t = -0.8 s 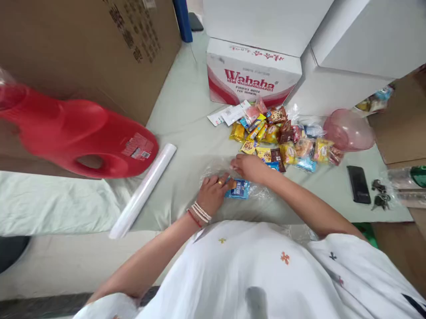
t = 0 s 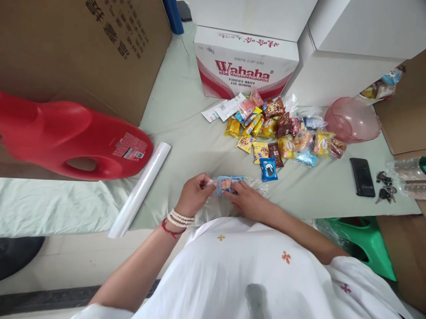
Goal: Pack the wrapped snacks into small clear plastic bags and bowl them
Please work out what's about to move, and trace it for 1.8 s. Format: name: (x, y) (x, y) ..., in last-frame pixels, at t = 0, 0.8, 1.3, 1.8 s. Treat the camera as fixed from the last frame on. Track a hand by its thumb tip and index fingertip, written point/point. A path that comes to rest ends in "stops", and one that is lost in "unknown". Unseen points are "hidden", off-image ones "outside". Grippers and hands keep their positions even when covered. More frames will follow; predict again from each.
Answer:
light blue snack packet with orange picture: (228, 185) (232, 183) (223, 182) (234, 176)
small clear plastic wrap: (233, 185) (239, 184) (224, 182) (232, 176)
left hand: (218, 183)/(214, 188) (236, 194)/(242, 186) (220, 187)/(217, 183) (226, 182)/(219, 175)
right hand: (234, 203)/(222, 193) (252, 187)/(251, 186) (230, 182)/(227, 179) (222, 191)/(222, 184)

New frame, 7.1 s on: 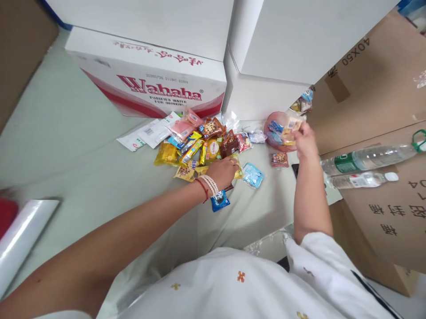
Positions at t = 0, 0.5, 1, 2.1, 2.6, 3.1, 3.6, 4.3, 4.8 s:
wrapped orange snack packet: (293, 128) (287, 133) (281, 138) stops
wrapped yellow cake packet: (236, 167) (236, 167) (232, 169) (288, 134) (290, 134) (290, 134) (290, 134) hidden hidden
wrapped pale blue snack packet: (252, 175) (252, 175) (252, 175) (252, 175) (250, 178) (273, 125) (276, 123) stops
wrapped blue cookie packet with white back: (257, 136) (257, 136) (257, 136) (257, 136) (257, 136) (257, 136) (255, 135) (302, 127) (297, 129)
left hand: (234, 170)/(236, 172) (226, 165)/(231, 164) (213, 184)/(220, 182) (180, 202)/(186, 195) (191, 191)/(198, 187) (198, 194)/(207, 190) (238, 145)/(242, 146) (243, 146)/(239, 144) (231, 145)/(232, 143)
right hand: (284, 133)/(284, 128) (264, 141)/(265, 143) (233, 167)/(234, 167) (296, 122)/(290, 125) (251, 178)/(253, 174) (282, 115)/(280, 119) (256, 142)/(251, 135) (306, 127)/(301, 125) (302, 127)/(303, 123)

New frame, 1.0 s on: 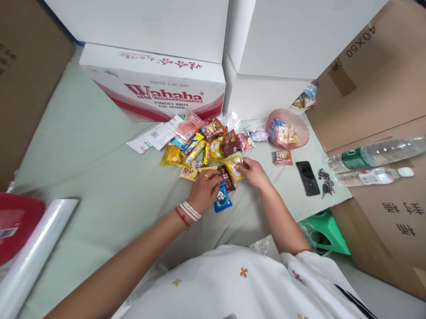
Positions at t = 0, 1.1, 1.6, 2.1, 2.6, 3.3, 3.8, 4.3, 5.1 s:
wrapped yellow cake packet: (234, 167) (291, 131) (292, 131) (292, 131) (292, 131) hidden hidden hidden hidden
wrapped pale blue snack packet: (254, 174) (254, 174) (252, 176) (275, 123) stops
wrapped blue cookie packet with white back: (259, 136) (259, 136) (259, 136) (259, 136) (256, 133) (304, 124) (298, 126) stops
wrapped red and white snack packet: (245, 141) (245, 141) (245, 141) (245, 141) (245, 141) (245, 141) (245, 141) (248, 148) (286, 133)
left hand: (216, 183)/(222, 181) (185, 201)/(190, 194) (194, 190)/(201, 186) (200, 192)/(210, 188) (239, 144)/(243, 145) (245, 145)/(241, 143) (233, 144)/(234, 143) stops
right hand: (235, 166)/(236, 166) (298, 118)/(292, 121) (253, 176)/(256, 172) (284, 112)/(282, 117) (258, 140)/(253, 134) (309, 122)/(304, 121) (305, 123)/(306, 119) (250, 144)/(255, 147) (292, 134)/(286, 134)

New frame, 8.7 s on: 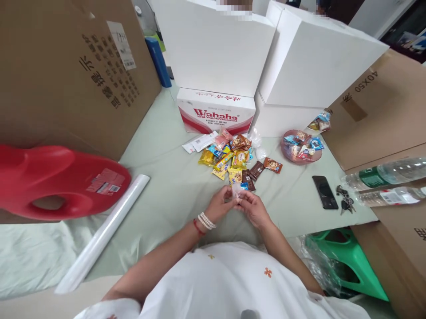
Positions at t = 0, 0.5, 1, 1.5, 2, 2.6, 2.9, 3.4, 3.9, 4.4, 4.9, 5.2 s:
clear plastic sheet: (236, 191) (233, 192) (247, 203) (245, 205) (246, 190) (242, 189) (238, 193) (235, 187) (232, 191) (214, 199) (211, 197) (212, 193)
left hand: (240, 198)/(233, 196) (206, 192)/(202, 194) (230, 203)/(235, 198) (246, 198)/(239, 200) (240, 185)/(237, 192) (225, 184)/(222, 192) (206, 180)/(198, 192) (232, 193)/(232, 204) (222, 188)/(222, 194) (186, 197)/(182, 203) (206, 196)/(196, 205) (191, 194)/(189, 198)
right hand: (238, 197)/(238, 195) (249, 195)/(251, 193) (266, 197)/(266, 196) (247, 194)/(249, 192) (249, 184)/(251, 184) (251, 186)/(252, 188) (248, 181)/(249, 186) (245, 184)/(244, 186) (248, 187)/(249, 190) (239, 188)/(244, 192) (223, 199)/(227, 202) (238, 195)/(242, 197)

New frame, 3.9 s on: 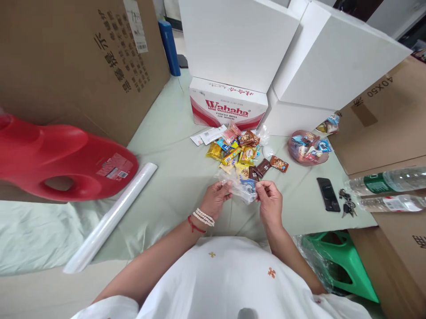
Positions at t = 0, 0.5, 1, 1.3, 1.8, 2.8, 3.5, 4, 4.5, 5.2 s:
pink translucent bowl: (308, 149) (308, 149) (308, 149) (308, 149) (308, 149) (325, 150) (326, 140) (322, 146) (318, 156) (311, 156)
wrapped blue cookie packet with white back: (324, 146) (324, 146) (324, 146) (324, 146) (324, 146) (343, 148) (341, 137) (338, 142) (328, 148) hidden
clear plastic sheet: (240, 186) (221, 193) (218, 191) (220, 188) (220, 197) (201, 198) hidden hidden hidden (204, 200)
left hand: (233, 182)/(231, 188) (195, 189)/(190, 195) (214, 189)/(204, 197) (201, 186)/(197, 190) (201, 196)/(194, 189) (184, 212)/(173, 207) unknown
right hand: (259, 183)/(258, 186) (249, 184)/(252, 188) (233, 194)/(236, 197) (247, 191)/(250, 193) (258, 182)/(254, 179) (321, 161)/(320, 161) (322, 149)/(321, 150) (320, 161)/(320, 161) (314, 165)/(315, 163) (314, 139)/(315, 141)

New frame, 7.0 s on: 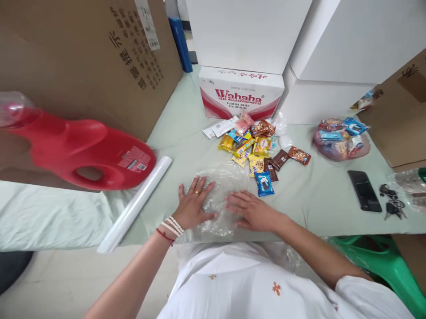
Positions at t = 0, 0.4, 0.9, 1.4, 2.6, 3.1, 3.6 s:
clear plastic sheet: (222, 199) (222, 200) (215, 205) (222, 197) (230, 205) stops
blue cookie packet: (264, 183) (264, 183) (264, 183) (264, 183) (256, 155) (285, 136) (281, 145)
left hand: (213, 211)/(212, 183) (184, 195)/(183, 193) (185, 212)/(179, 224) (214, 215)/(219, 202) (207, 212)/(210, 194) stops
right hand: (238, 221)/(229, 204) (253, 214)/(244, 205) (250, 223)/(241, 215) (253, 224)/(242, 215) (260, 161)/(256, 150) (284, 143)/(285, 140) (280, 149)/(278, 149)

